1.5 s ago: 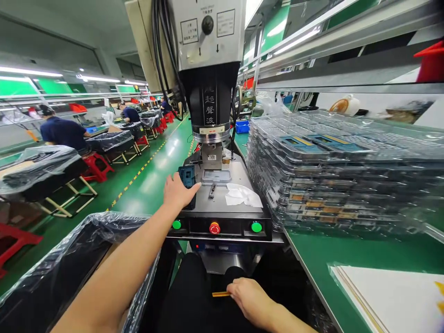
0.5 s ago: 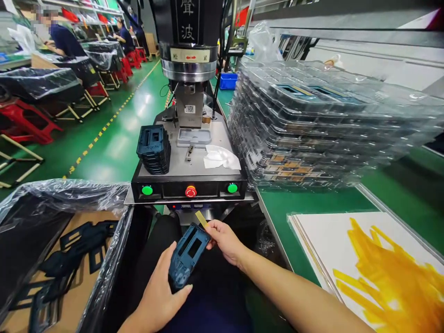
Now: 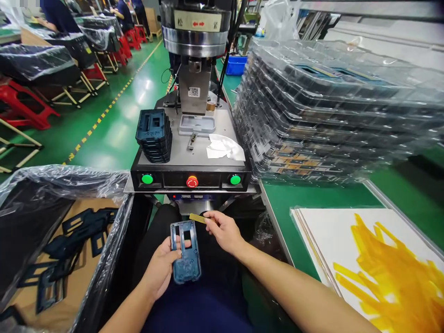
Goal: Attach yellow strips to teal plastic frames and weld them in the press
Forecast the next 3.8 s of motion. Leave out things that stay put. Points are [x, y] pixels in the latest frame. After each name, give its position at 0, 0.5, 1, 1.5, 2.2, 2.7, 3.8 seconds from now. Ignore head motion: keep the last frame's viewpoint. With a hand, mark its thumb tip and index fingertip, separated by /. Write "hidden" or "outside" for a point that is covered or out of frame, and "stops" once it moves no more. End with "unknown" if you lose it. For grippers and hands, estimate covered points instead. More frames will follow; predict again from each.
teal plastic frame: [185, 252] [186, 242] [194, 243] [193, 243] [194, 213] [205, 129] [200, 123]
yellow strip: [198, 218] [189, 228] [187, 232] [184, 234] [187, 216] [200, 132] [195, 126]
left hand: [186, 248]/[186, 239] [175, 229]/[184, 225] [184, 230]/[191, 223] [184, 233]/[190, 224] [175, 223]/[178, 214] [176, 219]/[172, 206] [174, 214]/[173, 204]
right hand: [205, 220]/[203, 221] [198, 241]/[191, 232] [194, 248]/[187, 242] [192, 257]/[183, 242] [209, 228]/[205, 199] [213, 141]/[214, 126] [201, 126]/[201, 122]

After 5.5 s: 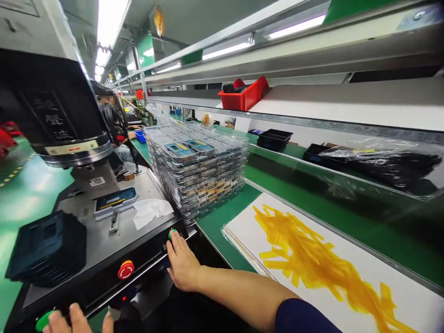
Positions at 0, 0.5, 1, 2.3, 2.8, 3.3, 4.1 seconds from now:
teal plastic frame: [116, 200] [116, 200] [116, 200] hidden hidden [95, 251] outside
yellow strip: [114, 204] [114, 204] hidden hidden hidden hidden outside

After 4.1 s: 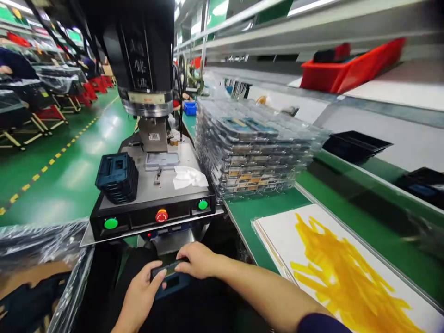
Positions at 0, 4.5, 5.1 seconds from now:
teal plastic frame: [170, 279] [276, 126] [276, 126]
right hand: [177, 269]/[177, 262] [297, 210]/[298, 209] [216, 222]/[211, 222]

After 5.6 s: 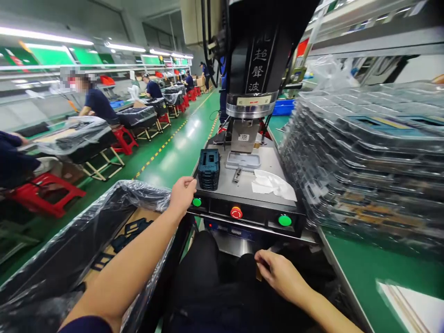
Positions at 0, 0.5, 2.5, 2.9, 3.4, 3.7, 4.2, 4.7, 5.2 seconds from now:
teal plastic frame: [209, 161] [209, 160] [231, 276] [234, 282] [239, 286] [237, 285] [236, 286] [230, 269] [243, 215]
yellow strip: [259, 273] [257, 266] [229, 260] [231, 262] [229, 268] [228, 274] [228, 274] [224, 269] [237, 219]
left hand: [196, 180]/[194, 179] [203, 161]/[200, 165] [216, 250]/[227, 258] [222, 256]/[232, 262] [228, 261]/[240, 260] [226, 261]/[238, 263] [226, 262]/[236, 261] [220, 257]/[227, 251] [218, 255]/[216, 242]
right hand: [262, 264]/[258, 266] [257, 256]/[255, 260] [242, 292]/[233, 289] [238, 291]/[229, 286] [242, 302]/[231, 293] [236, 300]/[235, 298] [235, 301]/[231, 291] [231, 302]/[235, 257] [255, 238]/[250, 208]

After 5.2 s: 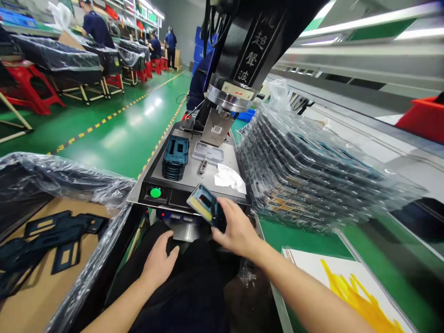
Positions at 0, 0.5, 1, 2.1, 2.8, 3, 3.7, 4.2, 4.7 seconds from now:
teal plastic frame: [207, 206] [214, 154] [211, 150] stops
yellow strip: [201, 210] [211, 157] [208, 153] [208, 153] [208, 153] hidden hidden hidden [207, 154]
left hand: [175, 247]/[173, 232] [164, 237]/[160, 224] [165, 233]/[161, 222] [161, 236]/[158, 221] [174, 215]/[169, 194] [171, 219]/[168, 201] [163, 244]/[161, 227] [164, 240]/[162, 227] [165, 239]/[163, 226]
right hand: [215, 228]/[215, 199] [222, 164]/[220, 153] [216, 156]/[215, 152] [232, 210]/[230, 213] [232, 210]/[230, 216] [232, 210]/[231, 216] [237, 207]/[232, 211] [226, 170]/[225, 173] [214, 157]/[216, 156]

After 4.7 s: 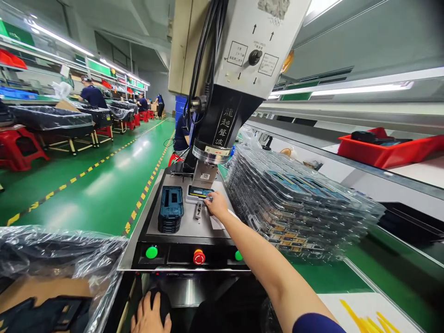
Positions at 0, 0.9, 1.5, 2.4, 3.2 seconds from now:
teal plastic frame: [201, 193] [200, 192] [208, 249] outside outside
yellow strip: [198, 196] hidden hidden outside outside
left hand: [162, 315]/[157, 294] [160, 317]/[157, 294] [159, 313]/[155, 300] outside outside
right hand: [206, 199]/[207, 197] [202, 193]/[202, 197] [220, 257]/[218, 261] [215, 330]/outside outside

